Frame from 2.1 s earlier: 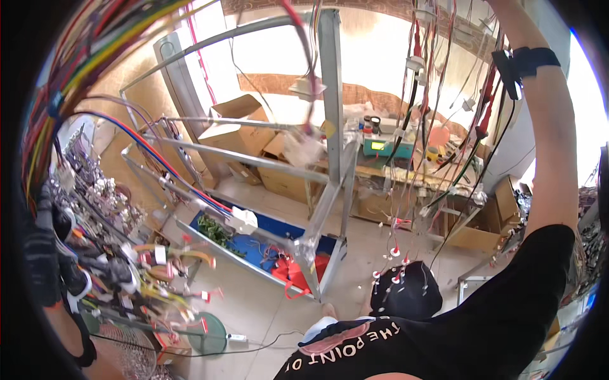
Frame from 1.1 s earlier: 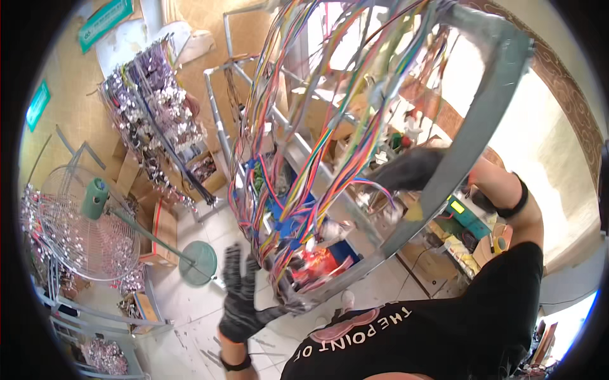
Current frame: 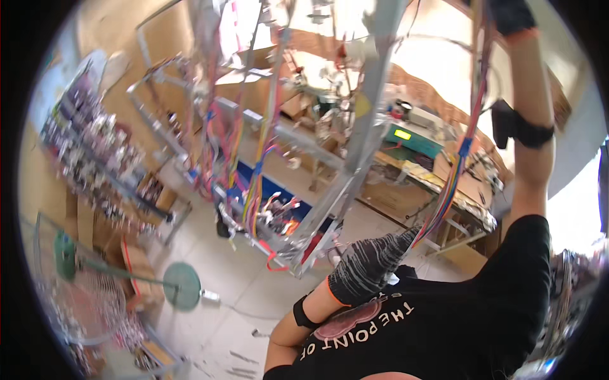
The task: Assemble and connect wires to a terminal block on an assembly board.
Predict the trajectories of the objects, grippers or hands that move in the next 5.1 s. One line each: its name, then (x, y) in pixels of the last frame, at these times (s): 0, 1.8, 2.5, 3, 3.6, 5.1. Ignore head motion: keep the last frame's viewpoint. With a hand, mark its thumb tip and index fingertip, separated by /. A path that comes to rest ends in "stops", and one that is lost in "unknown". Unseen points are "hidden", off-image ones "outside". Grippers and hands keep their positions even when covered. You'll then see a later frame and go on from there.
multicolored wire harness with connectors: (462, 154) (406, 280) (388, 262) (417, 253) (413, 235) (402, 237)
left hand: (406, 273)/(416, 231) (366, 246)/(366, 246) (343, 206)/(348, 206) (395, 226)/(395, 221) (391, 228)/(392, 226) (391, 220)/(391, 226)
right hand: outside (463, 276)/(465, 271) (460, 274)/(467, 273) (450, 231)/(449, 224) (427, 191)/(419, 188) (411, 199)/(410, 195)

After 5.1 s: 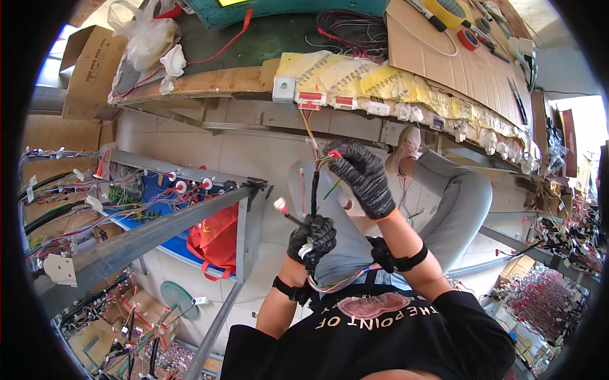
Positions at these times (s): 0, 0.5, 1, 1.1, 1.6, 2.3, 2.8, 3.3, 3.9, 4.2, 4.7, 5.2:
multicolored wire harness with connectors: (328, 285) (337, 277) (333, 271) (333, 270) (337, 265) (353, 262) (372, 222) (378, 223) (392, 240) (378, 221) (367, 208) (384, 224)
left hand: (308, 218)/(311, 232) (330, 203)/(333, 216) (326, 195)/(327, 213) (324, 196)/(324, 214) (325, 194)/(331, 203) (336, 189)/(339, 165) (299, 175)/(314, 166) (356, 202)/(365, 207) (400, 191)/(398, 188) (402, 245)/(404, 230) (379, 250)/(381, 245) (380, 226)/(387, 217)
right hand: (336, 165)/(331, 153) (337, 124)/(334, 126) (362, 134)/(359, 129) (360, 133)/(352, 128) (373, 136)/(362, 133) (382, 164)/(382, 143) (391, 132)/(384, 136) (391, 127)/(384, 129) (423, 147)/(414, 147) (423, 137)/(417, 144) (421, 133)/(413, 141) (419, 203)/(411, 197)

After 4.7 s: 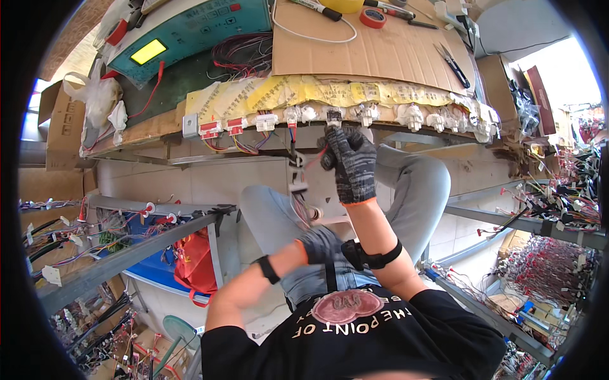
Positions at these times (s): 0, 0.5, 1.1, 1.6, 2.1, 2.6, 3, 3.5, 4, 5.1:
multicolored wire harness with connectors: (304, 214) (330, 227) (335, 211) (345, 209) (343, 251) (359, 216) (376, 212) (398, 192) (407, 184) (370, 196)
left hand: (337, 254)/(340, 248) (324, 230)/(329, 220) (352, 226)/(353, 205) (397, 261)/(405, 247) (356, 273)/(353, 264) (363, 215)/(365, 214) (368, 203)/(369, 198) (382, 159)/(389, 170) (392, 140)/(405, 145) (432, 209)/(428, 200)
right hand: (331, 128)/(326, 138) (365, 199)/(357, 194) (359, 147)/(351, 139) (369, 129)/(363, 134) (419, 221)/(404, 222) (395, 231)/(400, 228) (434, 191)/(446, 184) (429, 144)/(428, 137) (452, 195)/(447, 187) (462, 208)/(468, 197)

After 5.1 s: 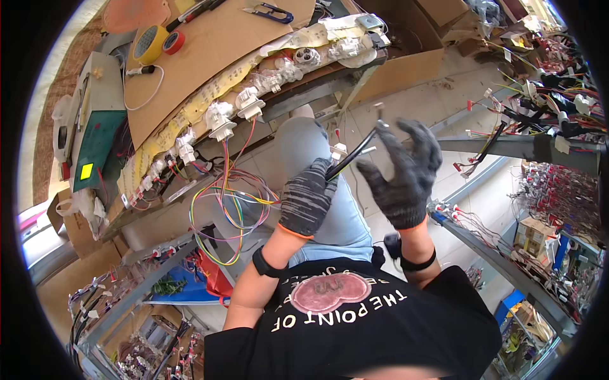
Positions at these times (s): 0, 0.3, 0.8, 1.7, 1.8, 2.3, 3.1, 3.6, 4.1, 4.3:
multicolored wire harness with connectors: (243, 198) (237, 191) (232, 191) (239, 180) (265, 212) (276, 190) (271, 195) (284, 182) (284, 164) (281, 156)
left hand: (337, 178)/(330, 168) (316, 159)/(310, 149) (314, 153)/(306, 134) (364, 182)/(342, 124) (385, 174)/(365, 138) (353, 211)/(361, 212) (333, 204)/(336, 181) (365, 188)/(367, 194) (354, 172)/(364, 158) (350, 161)/(361, 151)
right hand: (360, 170)/(371, 150) (314, 138)/(315, 118) (296, 106)/(297, 95) (336, 170)/(333, 152) (304, 210)/(301, 189) (393, 161)/(376, 157) (361, 186)/(350, 188) (397, 145)/(373, 146) (396, 81)/(379, 80) (391, 65)/(376, 76)

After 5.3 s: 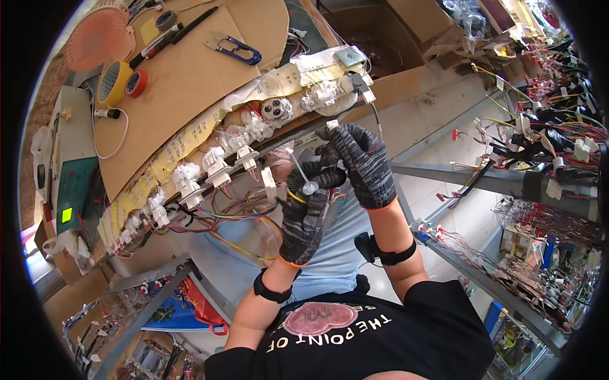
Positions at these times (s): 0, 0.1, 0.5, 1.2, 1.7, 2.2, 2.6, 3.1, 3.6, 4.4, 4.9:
multicolored wire harness with connectors: (247, 211) (247, 210) (242, 206) (240, 204) (246, 208) (241, 207) (240, 209) (225, 224) (232, 215) (248, 217) (227, 214)
left hand: (320, 190)/(324, 171) (318, 192)/(319, 172) (322, 212)/(332, 205) (331, 179)/(330, 172) (310, 192)/(304, 173) (282, 190)/(299, 197) (299, 196)/(294, 190) (289, 194)/(284, 185) (309, 211)/(303, 188) (337, 201)/(330, 179) (189, 248)/(185, 243)
right hand: (337, 131)/(326, 131) (334, 131)/(322, 134) (343, 109)/(329, 124) (324, 128)/(313, 131) (325, 117)/(318, 119) (325, 119)/(320, 123) (332, 117)/(331, 119) (278, 155)/(273, 154) (300, 171)/(299, 143) (292, 122)/(280, 92) (334, 99)/(313, 61)

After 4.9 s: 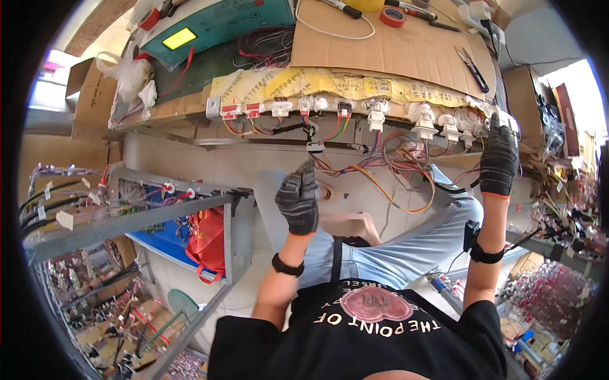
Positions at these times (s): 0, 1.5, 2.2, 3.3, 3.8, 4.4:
multicolored wire harness with connectors: (385, 166) (379, 170) (381, 167) (364, 175) (356, 170) (359, 172)
white marker with black cap: (341, 7) (341, 7) (329, 7) (414, 145) (380, 95) (390, 104)
left hand: (310, 174)/(309, 167) (320, 133)/(311, 127) (321, 8)/outside (326, 222)/(332, 208) (325, 181)/(323, 158) (345, 134)/(344, 119)
right hand: (496, 141)/(495, 114) (491, 152)/(490, 121) (475, 146)/(497, 125) (379, 137)/(382, 133) (348, 102)/(365, 99) (345, 111)/(356, 113)

